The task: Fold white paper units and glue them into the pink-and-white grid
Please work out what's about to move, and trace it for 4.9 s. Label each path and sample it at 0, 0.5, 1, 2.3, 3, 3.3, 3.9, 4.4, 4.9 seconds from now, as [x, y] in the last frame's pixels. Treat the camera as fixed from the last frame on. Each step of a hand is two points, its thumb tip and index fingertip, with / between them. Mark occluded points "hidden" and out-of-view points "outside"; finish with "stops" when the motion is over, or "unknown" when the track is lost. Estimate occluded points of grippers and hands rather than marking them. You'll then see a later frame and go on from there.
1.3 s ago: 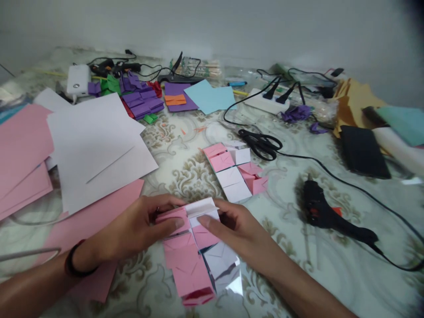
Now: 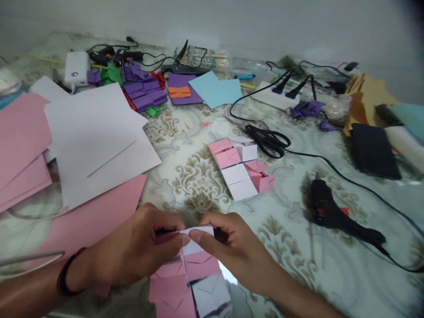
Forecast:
pink-and-white folded paper grid: [187, 277] [185, 275] [183, 263] [182, 256] [192, 224] [204, 196] [237, 248] stops
small white paper sheet: [100, 139] [100, 139] [100, 139] [100, 139] [100, 139] [100, 139] [100, 139] [100, 139] [94, 147]
left hand: [188, 236]/[161, 250] [187, 232]/[158, 243] [187, 219]/[170, 235] [182, 209]/[178, 221] [168, 183]/[174, 184] [150, 164]/[151, 151] [100, 154]/[81, 126] [97, 152]/[80, 121] [77, 154]/[72, 123]

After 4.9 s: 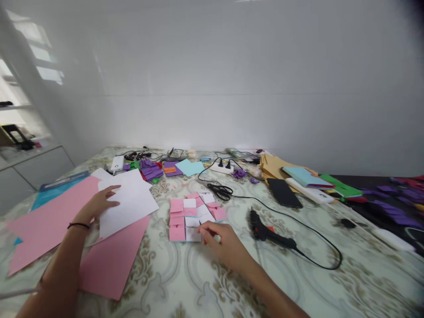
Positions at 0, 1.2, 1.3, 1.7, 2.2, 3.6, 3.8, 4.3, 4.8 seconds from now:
small white paper sheet: [121, 203] [215, 192] [212, 188] [213, 161] [215, 166] [214, 173] [219, 183] [207, 202] [211, 213]
left hand: [122, 202]/[120, 188] [195, 170]/[188, 139] [192, 164]/[186, 148] [191, 160]/[176, 141] [211, 190]/[220, 171] [204, 175]/[216, 165] [212, 180]/[216, 170] [213, 186]/[209, 196] [211, 188]/[210, 181]
right hand: [201, 230]/[198, 239] [230, 188]/[215, 184] [231, 190]/[215, 180] [234, 180]/[228, 164] [249, 197]/[241, 173] [242, 162]/[238, 161] [238, 165]/[239, 174] [225, 175]/[226, 185] [213, 187]/[219, 194]

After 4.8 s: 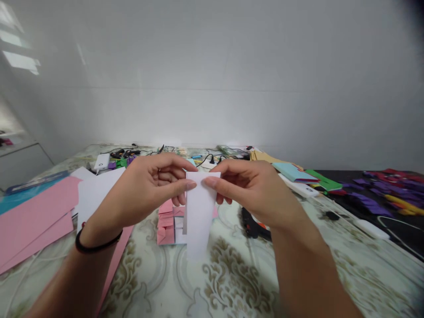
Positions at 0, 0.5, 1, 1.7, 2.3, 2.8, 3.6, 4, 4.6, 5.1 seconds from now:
small white paper sheet: [201, 212] [205, 214] [205, 196] [208, 199] [209, 202] [210, 204] [213, 212] [217, 215] [212, 200] [205, 184]
left hand: [198, 183]/[198, 175] [199, 185]/[204, 177] [191, 170]/[195, 156] [193, 173]/[200, 161] [194, 172]/[203, 159] [195, 173]/[203, 161] [195, 176]/[206, 166] [199, 178]/[198, 184] [198, 174]/[193, 191] [195, 171]/[191, 186]
right hand: [201, 181]/[208, 189] [202, 184]/[217, 192] [206, 176]/[200, 173] [204, 175]/[206, 176] [206, 173]/[206, 177] [206, 173]/[204, 178] [208, 168]/[213, 179] [214, 162]/[221, 172] [207, 165]/[216, 177] [208, 166]/[218, 181]

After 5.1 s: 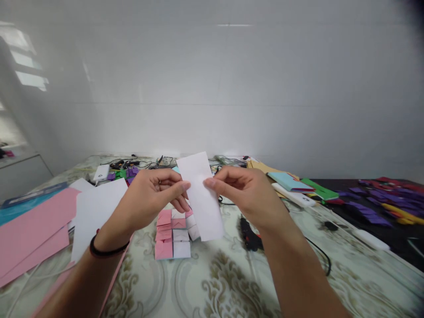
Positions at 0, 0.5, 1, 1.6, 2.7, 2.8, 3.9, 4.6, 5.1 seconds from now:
small white paper sheet: [201, 196] [194, 184] [192, 179] [191, 169] [187, 163] [186, 162] [191, 197] [193, 206] [197, 211]
left hand: [191, 184]/[188, 198] [189, 182]/[186, 196] [193, 187]/[189, 198] [194, 189]/[187, 198] [191, 183]/[185, 192] [190, 181]/[184, 192] [192, 181]/[191, 188] [192, 180]/[193, 185] [192, 179]/[193, 189]
right hand: [203, 179]/[213, 193] [199, 183]/[209, 194] [200, 180]/[205, 189] [198, 180]/[209, 195] [198, 183]/[205, 194] [198, 184]/[206, 195] [206, 175]/[204, 165] [203, 180]/[203, 184] [202, 192]/[203, 197]

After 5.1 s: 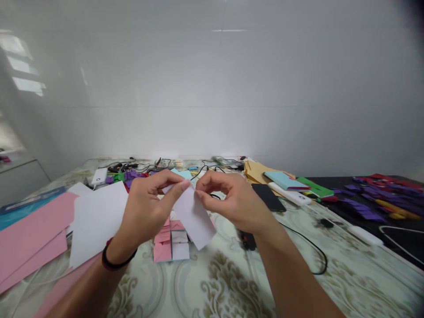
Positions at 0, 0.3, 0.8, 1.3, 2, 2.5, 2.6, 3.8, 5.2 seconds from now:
small white paper sheet: [192, 213] [169, 189] [180, 189] [197, 206] [184, 191] [183, 201] [183, 202] [189, 174] [174, 176]
left hand: [186, 182]/[188, 191] [149, 161]/[150, 165] [164, 166]/[164, 173] [190, 186]/[192, 192] [168, 171]/[169, 175] [183, 197]/[188, 202] [181, 198]/[187, 202] [194, 189]/[192, 176] [179, 173]/[178, 168]
right hand: [197, 194]/[198, 198] [201, 200]/[201, 203] [200, 177]/[200, 178] [196, 191]/[196, 196] [197, 183]/[195, 177] [191, 198]/[191, 203] [192, 199]/[191, 205] [189, 192]/[189, 180] [204, 193]/[177, 175]

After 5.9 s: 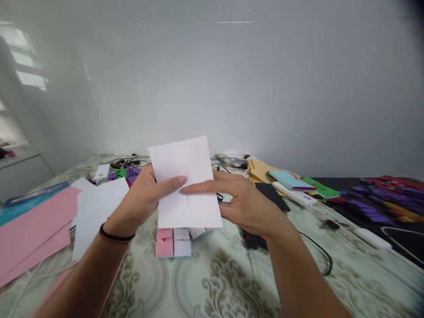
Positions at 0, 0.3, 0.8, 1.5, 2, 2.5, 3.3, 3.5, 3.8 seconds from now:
small white paper sheet: [185, 183] [188, 184] [200, 186] [201, 180] [198, 199] [196, 200] [197, 202] stops
left hand: [188, 178]/[192, 169] [190, 175]/[191, 180] [194, 175]/[198, 174] [193, 183]/[191, 195] [188, 185]/[188, 178] [184, 179]/[187, 174] [182, 178]/[188, 172] [184, 179]/[188, 169] [187, 181]/[181, 193]
right hand: [202, 198]/[183, 191] [200, 195]/[194, 200] [202, 186]/[208, 194] [211, 169]/[209, 169] [202, 182]/[204, 189] [208, 175]/[205, 180] [208, 173]/[207, 180] [208, 174]/[211, 184] [210, 173]/[213, 184]

